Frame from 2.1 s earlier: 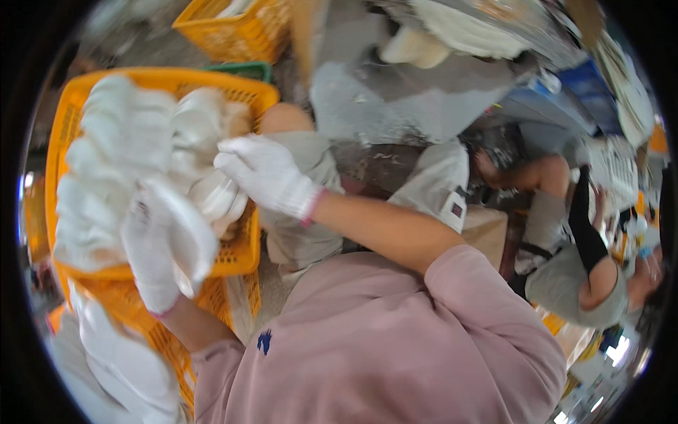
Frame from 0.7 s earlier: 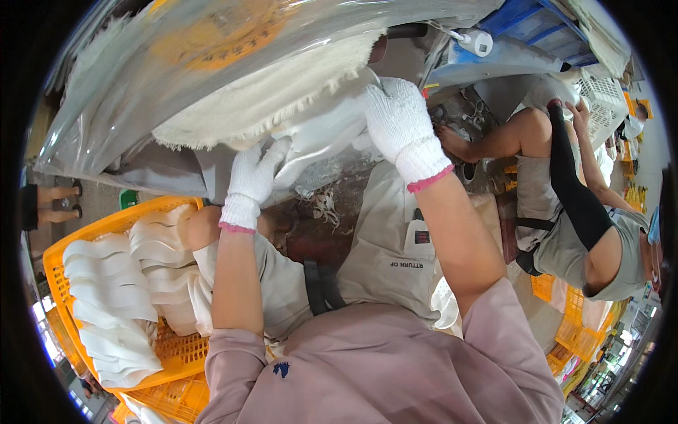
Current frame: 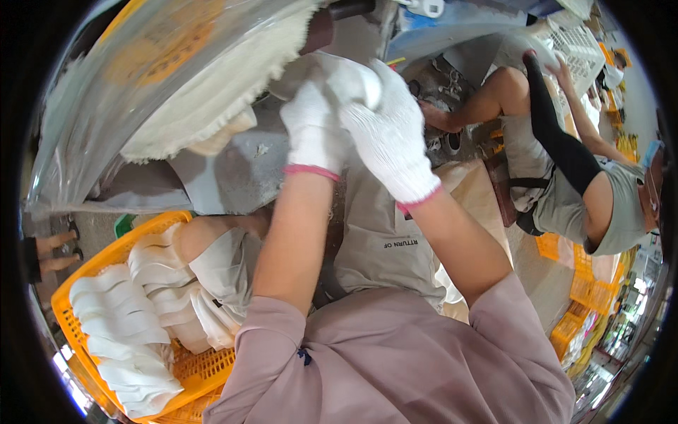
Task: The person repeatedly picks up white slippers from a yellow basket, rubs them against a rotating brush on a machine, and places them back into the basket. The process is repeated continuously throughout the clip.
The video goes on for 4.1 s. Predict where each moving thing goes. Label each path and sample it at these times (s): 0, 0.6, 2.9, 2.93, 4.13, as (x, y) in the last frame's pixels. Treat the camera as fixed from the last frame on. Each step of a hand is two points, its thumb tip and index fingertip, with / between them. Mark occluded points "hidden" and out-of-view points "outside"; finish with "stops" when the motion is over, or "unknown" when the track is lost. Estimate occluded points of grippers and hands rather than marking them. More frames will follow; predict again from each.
white slipper: (334, 79) (339, 156) (286, 180) (281, 175) (268, 136)
left hand: (316, 69)/(325, 73) (328, 118)/(320, 116) (254, 136)/(288, 127) (254, 132)/(281, 124) (251, 122)/(266, 110)
right hand: (352, 103)/(379, 66) (313, 85)/(330, 69) (298, 237)/(295, 186) (292, 230)/(289, 182) (287, 195)/(291, 180)

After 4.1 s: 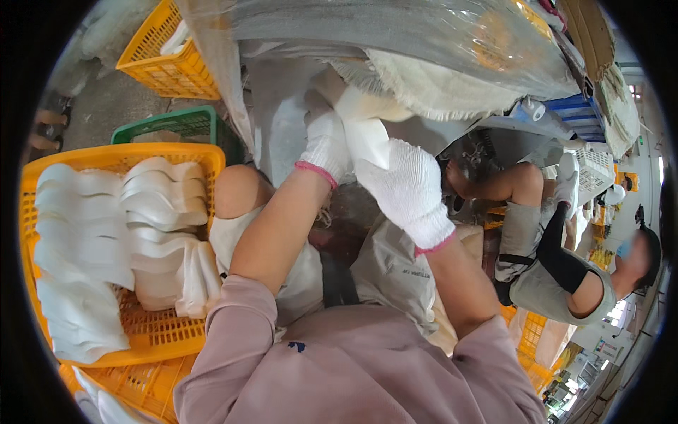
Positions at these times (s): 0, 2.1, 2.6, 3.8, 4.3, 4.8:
white slipper: (190, 281) (301, 312) (431, 203) (394, 172) (419, 109) (376, 178)
white slipper: (201, 278) (217, 321) (187, 257) stops
left hand: (340, 107)/(355, 103) (164, 286)/(163, 271) (399, 178)/(398, 175) (410, 150)/(405, 146) (408, 90)/(404, 87) (399, 154)/(394, 146)
right hand: (365, 191)/(373, 179) (300, 319)/(273, 279) (454, 261)/(452, 236) (435, 111)/(437, 110) (441, 125)/(463, 111) (420, 105)/(430, 100)

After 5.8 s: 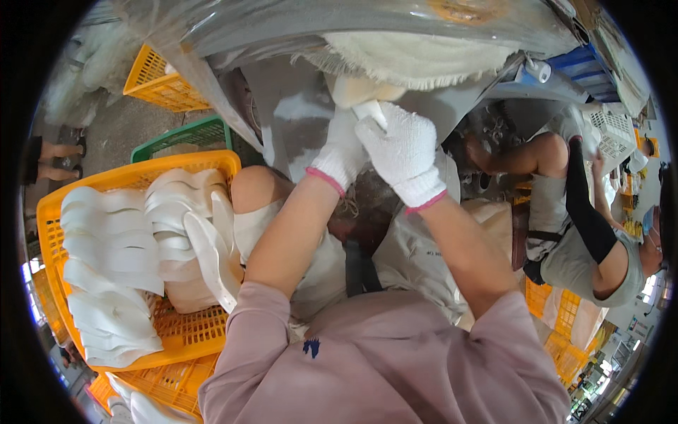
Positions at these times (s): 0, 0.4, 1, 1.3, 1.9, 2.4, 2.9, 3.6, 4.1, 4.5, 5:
white slipper: (368, 113) (370, 117) (357, 170) (368, 121) (371, 155) (364, 113) (369, 134) (394, 151) (382, 146) (505, 233) hidden
white slipper: (210, 260) (210, 260) (210, 260) (210, 260) (210, 260) (210, 260) (210, 260) (210, 260) (210, 260) (210, 260) (382, 246)
left hand: (350, 98)/(368, 95) (365, 121)/(358, 106) (328, 114)/(331, 104) (380, 134)/(372, 106) (330, 72)/(364, 78) (331, 91)/(353, 86) (338, 110)/(366, 107) (344, 94)/(366, 83) (341, 100)/(360, 91) (268, 220)/(235, 203) (380, 259)/(381, 232)
right hand: (361, 135)/(369, 117) (362, 123)/(367, 113) (343, 124)/(345, 120) (360, 153)/(373, 116) (336, 161)/(336, 129) (350, 143)/(370, 119) (363, 178)/(385, 149) (413, 176)/(406, 156) (383, 159)/(379, 144) (489, 266)/(494, 256) (456, 215)/(441, 197)

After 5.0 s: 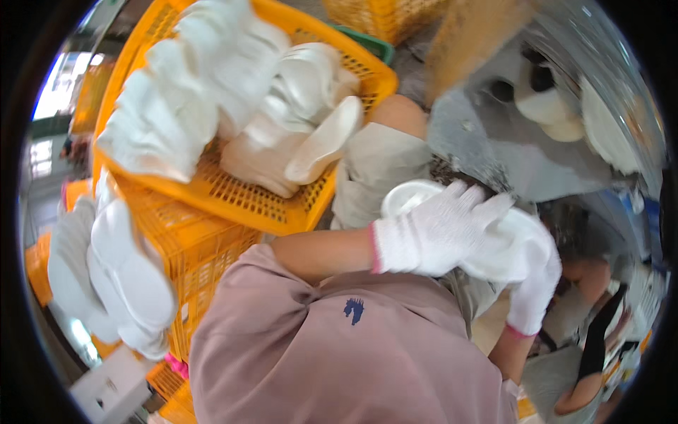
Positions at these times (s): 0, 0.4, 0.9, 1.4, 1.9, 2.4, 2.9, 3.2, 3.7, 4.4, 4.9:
white slipper: (471, 233) (555, 228) (519, 131) (544, 173) (530, 124) (547, 181) (512, 142) (512, 136) (506, 136) (493, 172) (492, 177)
left hand: (469, 240)/(485, 220) (561, 181)/(560, 177) (507, 110)/(489, 102) (550, 172)/(545, 160) (523, 108)/(513, 109) (552, 151)/(552, 149) (507, 91)/(539, 118) (509, 111)/(525, 121) (517, 126)/(521, 128) (510, 134)/(511, 122) (541, 108)/(545, 117)
right hand: (535, 251)/(529, 232) (547, 270)/(565, 258) (560, 167)/(568, 170) (560, 187)/(571, 185) (574, 157)/(576, 160) (552, 191)/(578, 174) (517, 163)/(531, 147) (517, 151)/(528, 136) (513, 153)/(520, 140) (511, 127)/(513, 130) (511, 136)/(511, 127)

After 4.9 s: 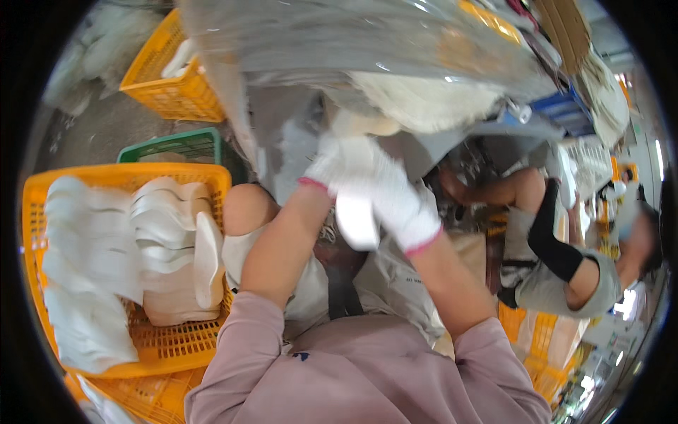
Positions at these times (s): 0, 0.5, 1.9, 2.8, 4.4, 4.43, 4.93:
white slipper: (357, 201) (356, 153) (363, 171) (417, 199) hidden hidden hidden
white slipper: (209, 260) (209, 260) (209, 260) (209, 260) (370, 132) (370, 135) (443, 149)
left hand: (364, 105)/(376, 107) (351, 118)/(360, 122) (321, 117)/(339, 121) (385, 193)/(385, 190) (338, 128)/(327, 127) (338, 135)/(328, 131) (426, 130)/(419, 125)
right hand: (340, 167)/(339, 152) (345, 183)/(355, 150) (358, 211)/(365, 201) (437, 271)/(436, 262) (437, 129)/(427, 131) (436, 125)/(426, 129) (444, 172)/(467, 149)

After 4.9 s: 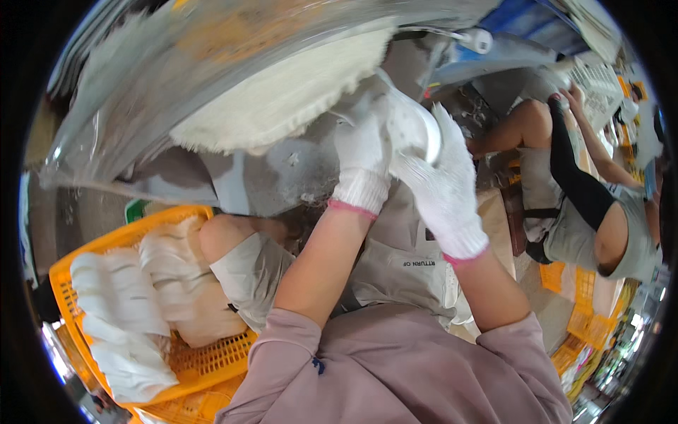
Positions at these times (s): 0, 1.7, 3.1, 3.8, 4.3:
white slipper: (397, 119) (313, 146) (317, 176) (310, 158) (293, 150)
left hand: (376, 102)/(371, 97) (310, 139)/(311, 130) (288, 134)/(311, 138) (282, 137)/(314, 128) (278, 119)/(312, 111)
right hand: (398, 149)/(428, 109) (310, 174)/(309, 151) (322, 230)/(325, 203) (311, 205)/(326, 179) (301, 184)/(311, 172)

